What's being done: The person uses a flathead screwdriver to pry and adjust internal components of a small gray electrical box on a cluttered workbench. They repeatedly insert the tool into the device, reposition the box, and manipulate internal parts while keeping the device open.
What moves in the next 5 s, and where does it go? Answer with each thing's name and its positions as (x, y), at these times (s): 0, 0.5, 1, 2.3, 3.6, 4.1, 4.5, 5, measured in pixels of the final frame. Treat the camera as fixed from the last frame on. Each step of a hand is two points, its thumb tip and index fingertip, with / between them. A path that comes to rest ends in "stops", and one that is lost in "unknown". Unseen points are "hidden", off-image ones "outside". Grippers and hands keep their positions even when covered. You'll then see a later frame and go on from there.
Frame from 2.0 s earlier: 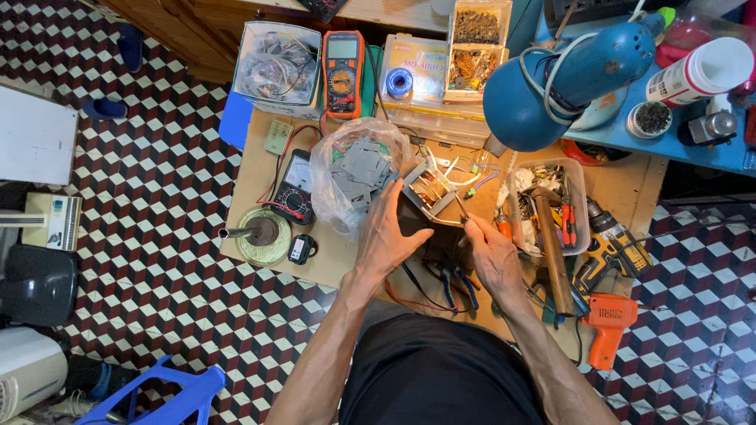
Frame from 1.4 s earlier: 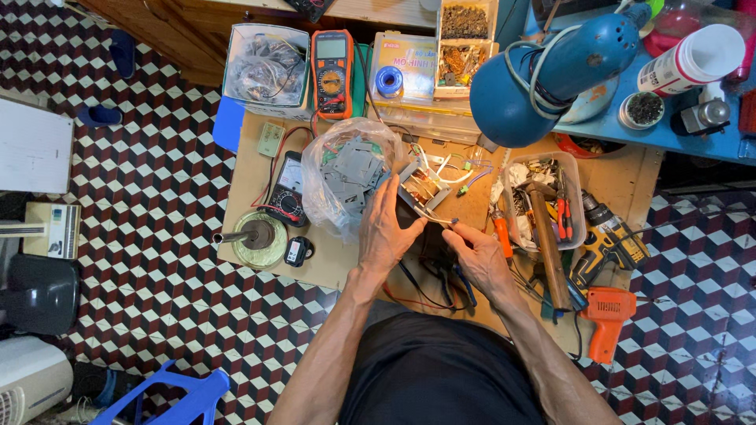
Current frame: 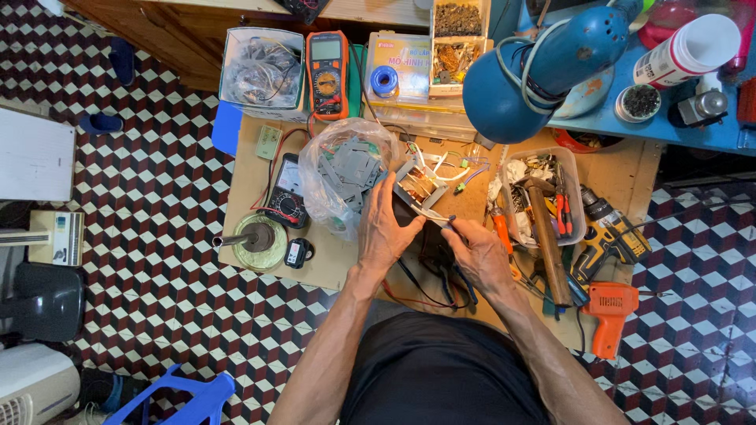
flat-bladed prying tool with wooden handle: (451, 227) (448, 219) (480, 242) (481, 241) (491, 288) (485, 196) (467, 191) (491, 184)
E-shaped metal lamination: hidden hidden hidden (454, 170) (445, 214) (444, 223) hidden hidden
right hand: (446, 233)/(449, 230) (447, 228)/(447, 214) (474, 251)/(484, 266) (480, 183)/(477, 189) (479, 228)/(478, 233) (458, 195)/(456, 202) (443, 186)/(442, 188) (465, 183)/(463, 190)

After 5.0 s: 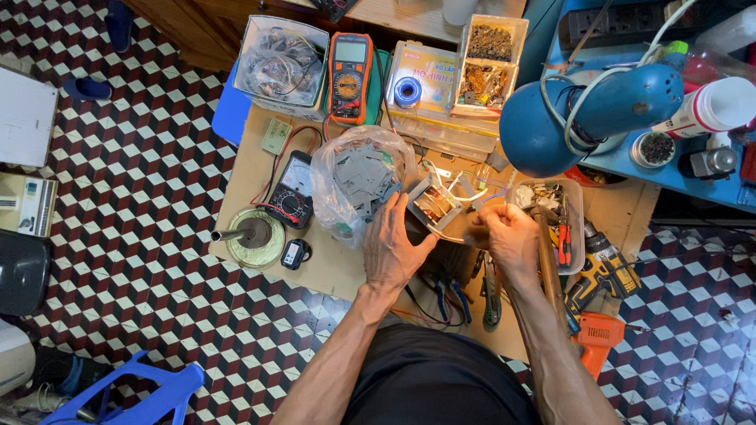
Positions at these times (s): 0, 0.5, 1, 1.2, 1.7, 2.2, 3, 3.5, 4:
flat-bladed prying tool with wooden handle: (510, 213) (507, 303) (494, 240) (481, 232) (471, 226) (470, 227) (465, 226) (458, 258) (447, 252)
narrow flat metal strip: (482, 215) (472, 238) (361, 176) hidden hidden hidden hidden hidden hidden
left hand: (434, 238)/(401, 195) (428, 241)/(411, 222) (359, 182)/(353, 178) (384, 202)/(371, 173) (434, 236)/(406, 190) stops
right hand: (484, 208)/(481, 215) (491, 255)/(487, 257) (485, 253)/(484, 239) (483, 243)/(475, 229) (477, 231)/(476, 240) (473, 232)/(470, 240) (466, 228)/(460, 215) (460, 230)/(445, 226) (452, 232)/(442, 220)

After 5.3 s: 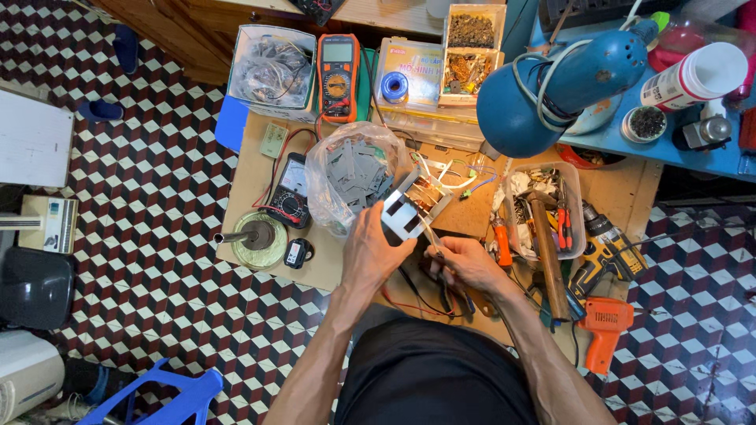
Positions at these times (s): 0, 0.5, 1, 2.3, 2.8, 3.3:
flat-bladed prying tool with wooden handle: (439, 247) (483, 259) (462, 236) (467, 225) (454, 233) (459, 223)
E-shaped metal lamination: (402, 217) (357, 170) hidden hidden hidden hidden
left hand: (412, 241)/(379, 201) (369, 197)/(333, 159) (439, 225)/(399, 183) (379, 199)/(346, 162) (435, 228)/(399, 183) (432, 226)/(399, 180)
right hand: (432, 248)/(433, 262) (482, 266)/(477, 284) (465, 229)/(465, 211) (470, 234)/(464, 247) (455, 239)/(454, 227) (459, 230)/(462, 216)

